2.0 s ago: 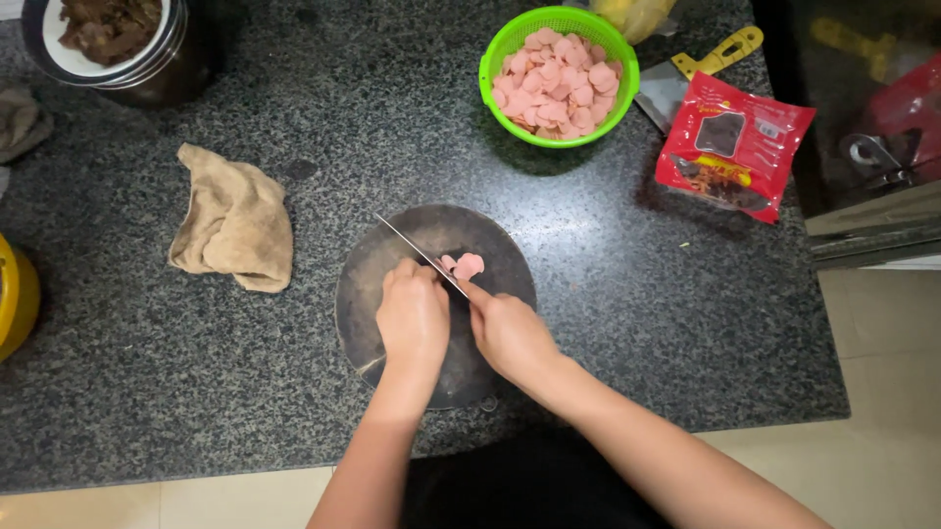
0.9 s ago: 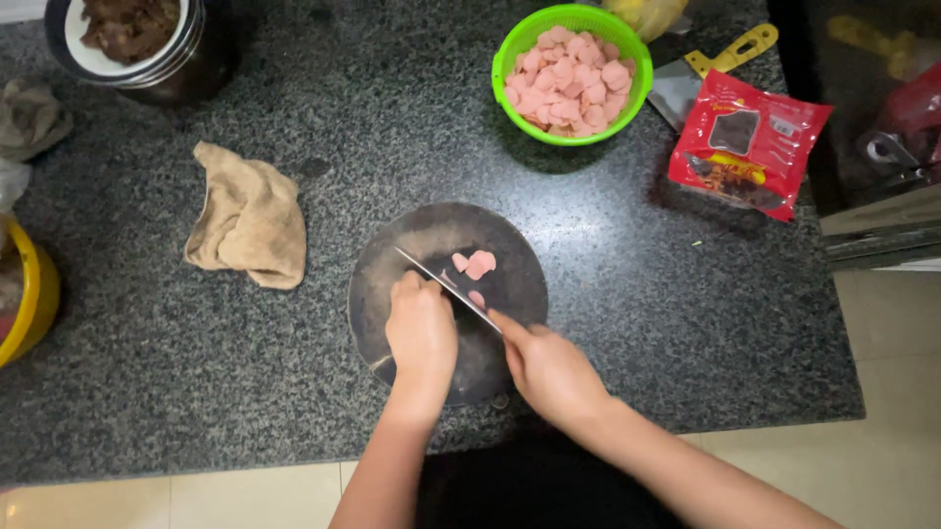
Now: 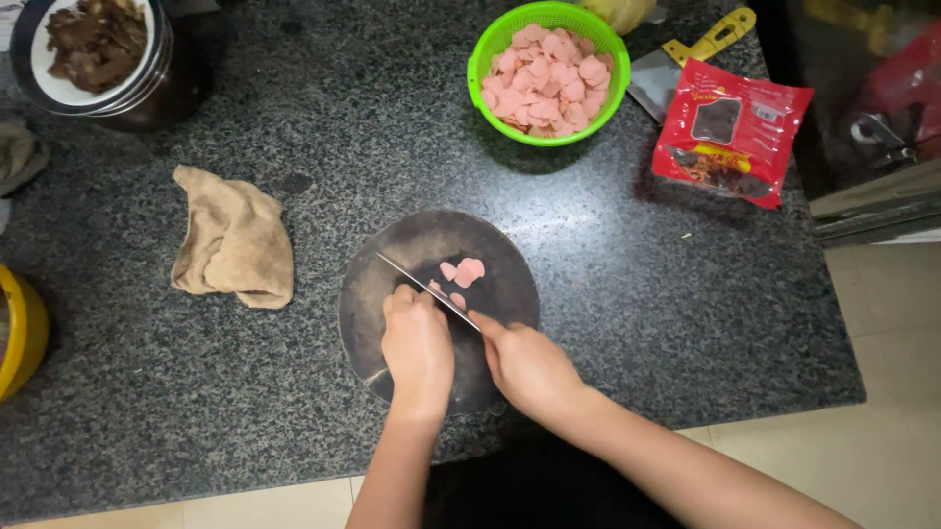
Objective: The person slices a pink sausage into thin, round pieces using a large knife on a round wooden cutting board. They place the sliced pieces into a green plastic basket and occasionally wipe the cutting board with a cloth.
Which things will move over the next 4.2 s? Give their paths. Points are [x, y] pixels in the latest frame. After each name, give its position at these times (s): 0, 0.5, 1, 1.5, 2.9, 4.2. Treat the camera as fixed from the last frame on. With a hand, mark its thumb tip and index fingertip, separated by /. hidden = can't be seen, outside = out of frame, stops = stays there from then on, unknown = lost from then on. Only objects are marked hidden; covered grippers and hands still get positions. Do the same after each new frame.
right hand: [487, 340]/[471, 320] [474, 333]/[457, 309] [505, 359]/[485, 329] [471, 330]/[456, 305] [480, 336]/[465, 313] [472, 333]/[459, 310]

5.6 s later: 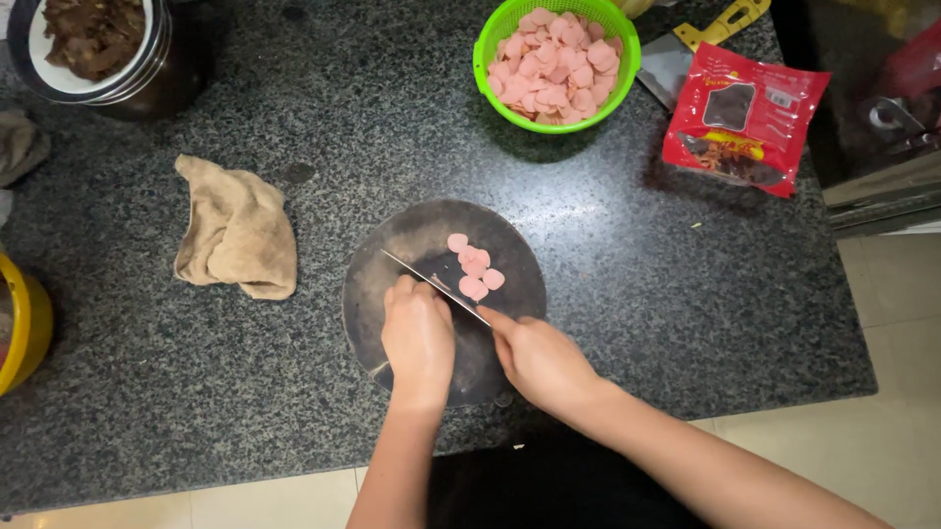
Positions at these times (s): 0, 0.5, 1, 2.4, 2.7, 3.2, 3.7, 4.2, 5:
large kitchen knife: [445, 294] [432, 283] [466, 312] [457, 307] [436, 288] [453, 291] [459, 309] [449, 303] [460, 295]
right hand: [499, 339]/[481, 315] [483, 328]/[469, 306] [524, 364]/[503, 332] [514, 350]/[492, 322] [487, 328]/[470, 308] [498, 331]/[481, 312] [515, 356]/[495, 326] [506, 345]/[487, 324] [508, 338]/[491, 317]

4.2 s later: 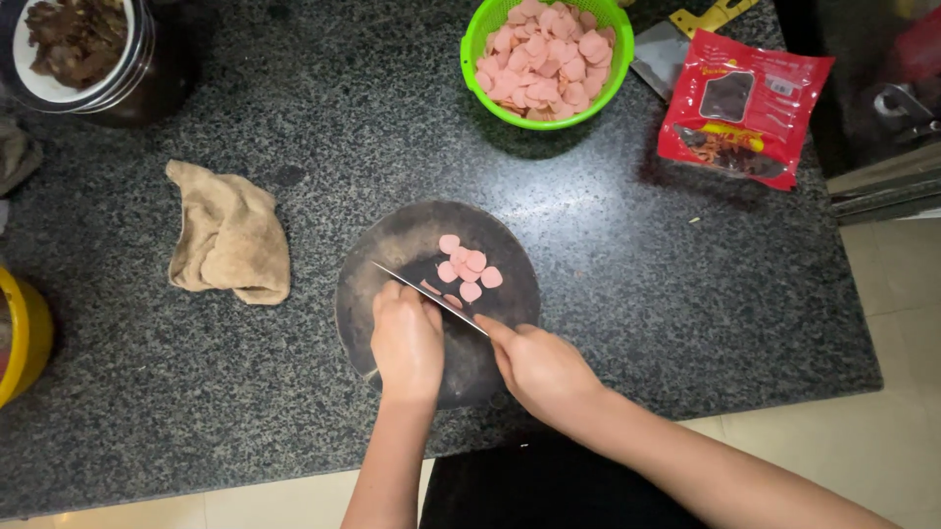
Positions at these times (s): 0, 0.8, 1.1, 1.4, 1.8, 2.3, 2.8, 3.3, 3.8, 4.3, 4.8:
large kitchen knife: [440, 304] [451, 296] [451, 311] [454, 316] [440, 304] [411, 283] [455, 316] [413, 284] [455, 315] [425, 294] [429, 303]
right hand: [498, 347]/[480, 325] [500, 339]/[484, 318] [512, 354]/[490, 330] [511, 362]/[493, 330] [497, 347]/[477, 320] [464, 321]/[448, 300] [514, 361]/[492, 336] [466, 320]/[448, 301] [514, 360]/[494, 336] [481, 330]/[462, 311] [488, 341]/[467, 319]

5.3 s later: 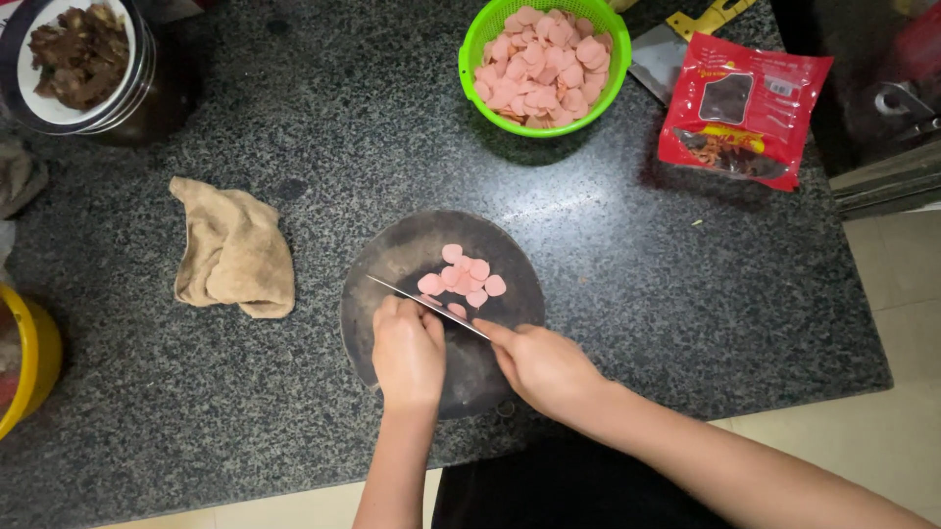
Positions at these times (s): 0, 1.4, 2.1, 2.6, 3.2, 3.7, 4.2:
large kitchen knife: [438, 312] [450, 286] [532, 273] [513, 304] [582, 189] [608, 62] [591, 100]
pink sausage stick: hidden hidden hidden hidden hidden [419, 312] [432, 294]
bunch of pink sausage slices: [463, 276] [463, 276] [463, 274] [465, 285] [524, 119] [556, 81] hidden
left hand: [425, 318]/[422, 324] [435, 318]/[423, 290] [457, 307]/[425, 281] [456, 293]/[442, 280] [434, 289]/[417, 265] [424, 330]/[406, 305] [446, 309]/[421, 285]
right hand: [496, 348]/[476, 328] [510, 328]/[493, 302] [560, 301]/[566, 304] [538, 331]/[544, 336] [598, 203]/[600, 215] [638, 127]/[629, 94] [616, 170]/[617, 125]

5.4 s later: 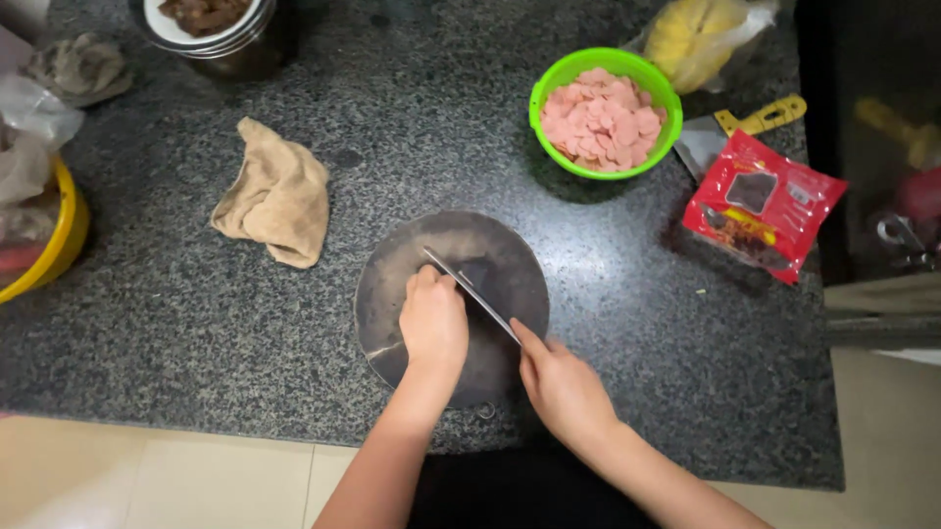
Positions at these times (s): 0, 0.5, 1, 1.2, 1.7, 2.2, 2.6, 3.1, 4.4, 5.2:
large kitchen knife: [479, 301] [487, 309] [482, 303] [477, 298] [457, 276] [474, 298] [479, 301] [454, 275] [457, 279] [462, 287]
left hand: [454, 290]/[452, 300] [460, 287]/[468, 290] [464, 279]/[471, 292] [463, 288]/[462, 300] [464, 288]/[462, 299] [454, 291]/[456, 300] stops
right hand: [524, 362]/[515, 321] [534, 373]/[524, 334] [527, 362]/[516, 329] [523, 353]/[509, 327] [502, 322]/[489, 299] [522, 354]/[509, 330] [525, 354]/[511, 325] [495, 319]/[484, 299] [502, 327]/[487, 305] [507, 334]/[492, 312]

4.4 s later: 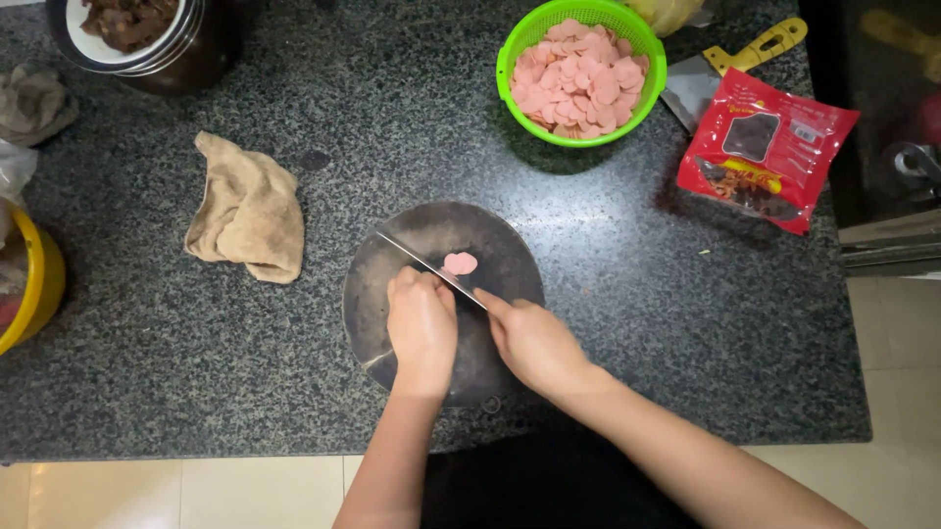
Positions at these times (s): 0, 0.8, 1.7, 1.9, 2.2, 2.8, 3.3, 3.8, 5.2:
large kitchen knife: [441, 276] [448, 283] [467, 300] [446, 282] [434, 271] [465, 299] [432, 271] [471, 304] [449, 287]
right hand: [494, 321]/[477, 298] [501, 327]/[484, 304] [521, 345]/[504, 319] [497, 326]/[481, 303] [485, 313]/[469, 291] [519, 345]/[502, 322] [481, 312]/[468, 291] [525, 351]/[509, 326] [502, 330]/[484, 307]

